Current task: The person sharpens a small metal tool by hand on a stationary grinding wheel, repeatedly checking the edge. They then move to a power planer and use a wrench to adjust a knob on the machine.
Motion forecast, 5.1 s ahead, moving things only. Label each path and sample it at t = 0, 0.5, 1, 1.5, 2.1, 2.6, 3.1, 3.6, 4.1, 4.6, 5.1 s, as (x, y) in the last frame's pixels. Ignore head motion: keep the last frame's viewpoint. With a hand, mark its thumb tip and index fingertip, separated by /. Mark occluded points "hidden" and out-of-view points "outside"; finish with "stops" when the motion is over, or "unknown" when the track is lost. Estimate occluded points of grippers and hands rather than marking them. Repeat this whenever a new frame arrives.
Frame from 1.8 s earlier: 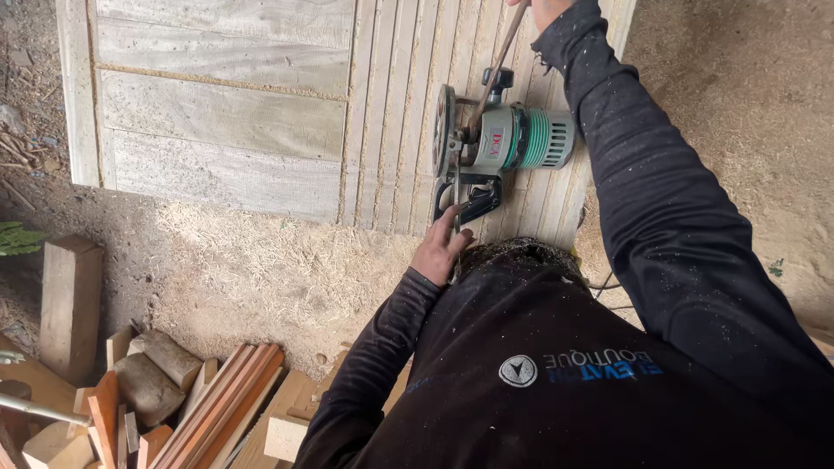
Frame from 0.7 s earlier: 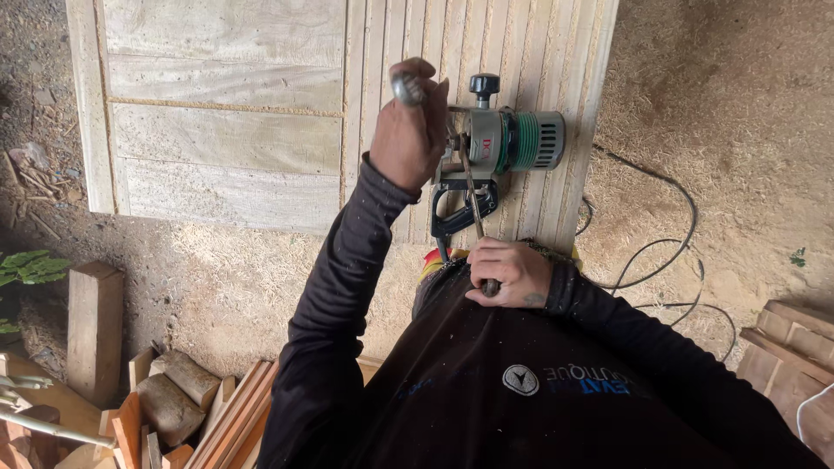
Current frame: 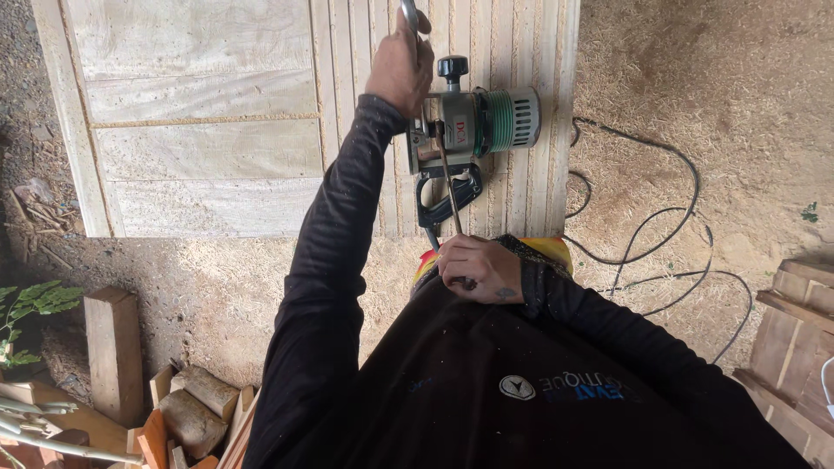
silver ring wrench: (412, 33) (442, 217) (427, 207) (398, 35) (417, 17) (452, 210) (424, 204) (395, 37) (419, 16) (404, 76) hidden
long rusty wrench: (452, 202) (454, 102) (449, 48) (452, 190) (449, 197) (459, 91) (450, 43) (454, 199) (453, 204) (444, 185) (442, 157)
left hand: (421, 45)/(424, 32) (446, 202)/(446, 189) (443, 238)/(440, 227) (416, 45)/(407, 22) (433, 24)/(428, 22) (449, 210)/(454, 187) (451, 235)/(436, 221) (413, 39)/(408, 12) (433, 20)/(431, 21) (407, 80)/(415, 76) outside/(435, 24)
right hand: (452, 286)/(453, 280) (456, 65)/(461, 64) outside (461, 283)/(462, 271) (451, 289)/(451, 279) (465, 63)/(469, 38) outside (464, 282)/(461, 254) (458, 291)/(454, 266) (440, 254)/(432, 238) (448, 213)/(460, 219)

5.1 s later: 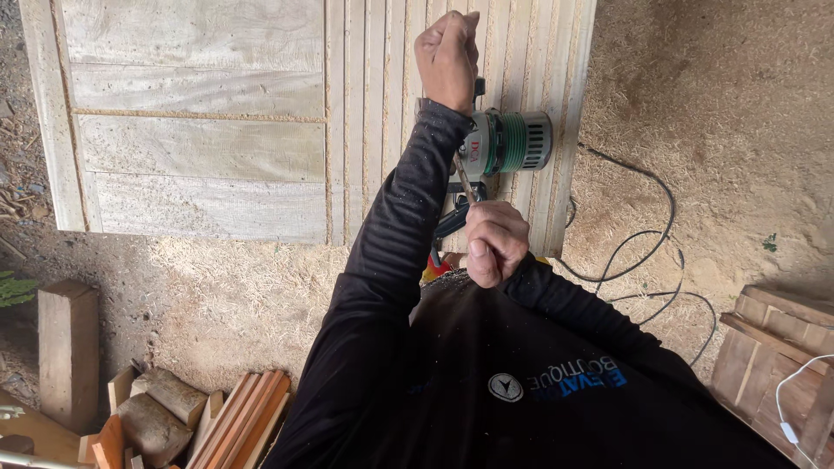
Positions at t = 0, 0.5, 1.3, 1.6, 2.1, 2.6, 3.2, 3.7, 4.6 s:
long rusty wrench: (467, 186) hidden hidden hidden hidden hidden hidden hidden (676, 246)
left hand: (457, 21)/(460, 51) (468, 68)/(466, 97) (459, 50)/(463, 81) (461, 20)/(465, 56) (483, 28)/(482, 59) (485, 25)/(485, 53) outside/(473, 20) (484, 18)/(479, 52) (633, 277)/(655, 217)
right hand: (471, 243)/(479, 248) (507, 47)/(494, 90) outside outside outside outside outside outside (719, 270)/(655, 242)

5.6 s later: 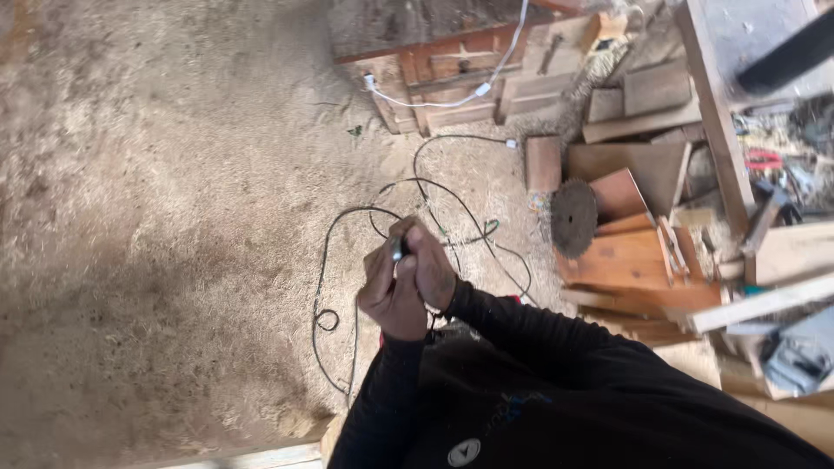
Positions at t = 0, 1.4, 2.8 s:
silver ring wrench: (397, 250) outside (577, 40)
left hand: (412, 254)/(403, 235) outside (518, 81)/(510, 78)
right hand: (416, 220)/(392, 234) outside (581, 38)/(572, 51)

